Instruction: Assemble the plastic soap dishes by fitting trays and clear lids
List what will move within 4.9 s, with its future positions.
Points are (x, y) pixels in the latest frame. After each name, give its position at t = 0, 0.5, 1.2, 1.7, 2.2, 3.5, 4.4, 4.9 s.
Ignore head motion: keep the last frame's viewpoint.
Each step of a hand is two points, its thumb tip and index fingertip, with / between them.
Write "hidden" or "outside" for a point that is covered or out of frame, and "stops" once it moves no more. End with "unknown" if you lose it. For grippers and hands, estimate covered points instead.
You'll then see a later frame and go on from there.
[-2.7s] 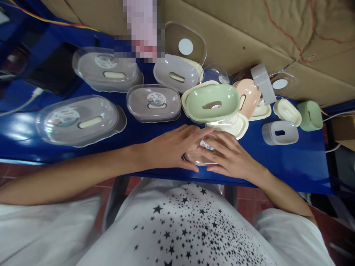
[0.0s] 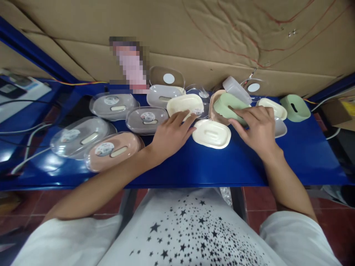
green soap dish tray: (231, 106) (225, 115) (197, 161) (186, 167) (183, 160) (178, 154) (159, 169) (88, 114)
cream soap dish base: (211, 134) (214, 144) (178, 162) hidden hidden hidden hidden hidden
clear lid with sticker: (194, 111) (181, 133) (181, 133) (181, 133) (181, 133) (178, 152) (159, 166) (81, 109)
peach soap dish tray: (216, 102) (216, 102) (216, 102) (216, 102) (216, 102) (216, 102) (225, 132) (227, 130)
left hand: (194, 129)/(196, 117) (204, 157)/(207, 143) (177, 179)/(179, 164) (182, 184)/(180, 170) (180, 178)/(185, 162) (175, 171)/(171, 147) (160, 185)/(150, 166) (103, 129)/(59, 112)
right hand: (231, 121)/(231, 108) (224, 128)/(226, 122) (200, 177)/(204, 172) (202, 151)/(193, 137) (198, 183)/(184, 164) (198, 166)/(183, 161) (202, 158)/(190, 148) (206, 152)/(197, 142)

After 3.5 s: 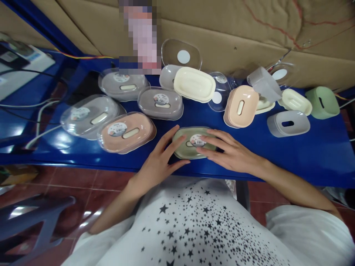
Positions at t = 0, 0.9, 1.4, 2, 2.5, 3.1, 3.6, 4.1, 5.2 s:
green soap dish tray: (193, 143) (172, 156) (99, 90) (110, 88) (100, 85) stops
clear lid with sticker: (194, 141) (172, 154) (92, 83) (106, 82) (96, 77) stops
cream soap dish base: (195, 84) (195, 84) (195, 84) (195, 84) (195, 84) (195, 84) (195, 84) (204, 105) (202, 140)
peach soap dish tray: (241, 106) (245, 124) (248, 122) (247, 120) (240, 129) (208, 143) (206, 132) (207, 142) (203, 105)
clear lid with sticker: (218, 97) (218, 97) (218, 97) (218, 97) (218, 97) (218, 97) (233, 105) stops
left hand: (186, 160)/(187, 135) (171, 172)/(163, 152) (116, 109)/(68, 85) (123, 102)/(89, 77) (115, 103)/(39, 45) (205, 159)/(211, 147) (200, 145)/(209, 138) (203, 159)/(210, 147) (189, 127)/(196, 115)
right hand: (211, 157)/(197, 150) (215, 149)/(205, 138) (220, 143)/(212, 133) (223, 141)/(216, 131) (234, 142)/(230, 126) (235, 125)/(224, 115) (242, 120)/(235, 119) (224, 126)/(210, 118) (211, 155)/(209, 152)

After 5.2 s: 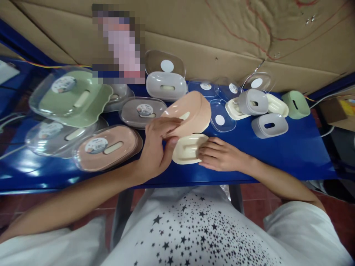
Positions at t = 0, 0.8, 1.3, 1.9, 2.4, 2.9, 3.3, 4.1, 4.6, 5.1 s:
cream soap dish base: (190, 149) (218, 143) (216, 148) (233, 167) stops
peach soap dish tray: (187, 115) (185, 123) (185, 117) (191, 135) (197, 140) (199, 133) (197, 133) (197, 137) stops
clear lid with sticker: (221, 116) (221, 116) (221, 116) (221, 116) (221, 116) (221, 116) (221, 116) (206, 130) (198, 134) (200, 135)
left hand: (176, 138)/(181, 126) (186, 144)/(190, 136) (177, 137)/(189, 131) (187, 149)/(195, 145) (187, 151)/(197, 149) (187, 148)/(194, 142) (185, 145)/(193, 143) (188, 148)/(199, 132) (189, 150)/(197, 129) (189, 151)/(197, 130)
right hand: (201, 163)/(199, 158) (232, 124)/(226, 122) (200, 154)/(195, 139) (210, 158)/(204, 145) (207, 158)/(205, 154) (208, 154)/(206, 146) (209, 150)/(198, 137) (231, 118)/(220, 113) (208, 149)/(202, 125) (206, 152)/(198, 126)

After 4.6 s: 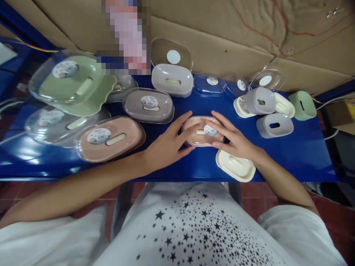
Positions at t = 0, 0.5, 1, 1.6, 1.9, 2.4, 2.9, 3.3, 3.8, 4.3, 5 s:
cream soap dish base: (235, 165) (235, 165) (235, 165) (235, 165) (235, 165) (235, 165) (235, 165) (235, 165) (237, 162) (204, 145) (200, 137)
peach soap dish tray: (202, 132) (203, 133) (202, 133) (203, 134) (203, 134) (203, 134) (112, 101) (112, 104) (109, 103) stops
clear lid with sticker: (204, 130) (204, 131) (203, 132) (204, 132) (204, 133) (205, 132) (107, 92) stops
grey soap dish tray: (172, 80) (172, 80) (172, 80) (172, 80) (172, 80) (172, 80) (172, 80) (172, 80) (172, 80) (172, 80) (207, 117)
left hand: (193, 146)/(202, 125) (192, 147)/(202, 126) (195, 149)/(200, 122) (194, 150)/(201, 123) (194, 149)/(202, 123) (193, 150)/(202, 122) (129, 132)/(76, 92) (129, 127)/(81, 91) (191, 162)/(201, 150) (200, 159)/(203, 154) (192, 142)/(203, 129)
right hand: (212, 146)/(207, 121) (209, 149)/(203, 122) (209, 151)/(202, 124) (211, 153)/(205, 125) (209, 152)/(205, 125) (213, 158)/(209, 121) (215, 148)/(214, 117) (213, 146)/(209, 121) (235, 164)/(223, 137) (205, 110)/(196, 97) (219, 133)/(214, 127)

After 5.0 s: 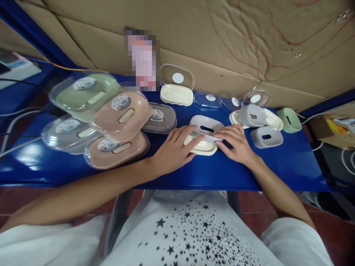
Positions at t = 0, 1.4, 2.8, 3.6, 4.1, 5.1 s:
grey soap dish tray: (206, 128) (201, 141) (205, 143) (204, 147) (183, 146) (170, 146)
clear lid with sticker: (177, 77) (205, 135) (207, 142) (206, 145) (183, 144) (171, 144)
cream soap dish base: (177, 95) (177, 95) (177, 95) (169, 93) (177, 94) (176, 94)
left hand: (192, 150)/(203, 138) (196, 152)/(204, 127) (198, 159)/(201, 136) (199, 163)/(199, 142) (183, 161)/(178, 143) (186, 175)/(199, 169)
right hand: (217, 142)/(212, 137) (218, 131)/(216, 128) (213, 123)/(205, 103) (173, 99)/(161, 84) (208, 152)/(199, 137) (184, 109)/(181, 101)

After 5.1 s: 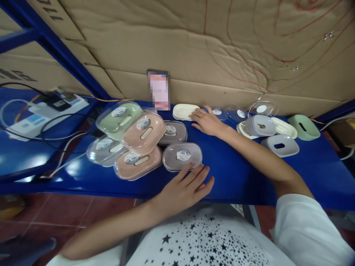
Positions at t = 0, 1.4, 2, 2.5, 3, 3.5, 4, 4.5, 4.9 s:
grey soap dish tray: (261, 126) (225, 160) (223, 166) (221, 166) (221, 164) (222, 163) (223, 165) (204, 151) (170, 145)
clear lid with sticker: (237, 115) (237, 115) (237, 114) (226, 162) (222, 162) (222, 161) (224, 164) (204, 149) (169, 141)
left hand: (197, 186)/(210, 180) (220, 185)/(236, 184) (214, 179)/(222, 175) (220, 196)/(218, 198) (218, 192)/(215, 194) (219, 191)/(217, 193) (216, 178)/(227, 169) (193, 174)/(201, 168) (172, 168)/(173, 158)
right hand: (193, 124)/(190, 117) (227, 181)/(217, 173) (234, 123)/(240, 110) (233, 181)/(233, 160) (230, 181)/(225, 161) (228, 179)/(224, 158) (229, 184)/(228, 164) (218, 167)/(209, 145) (189, 147)/(171, 135)

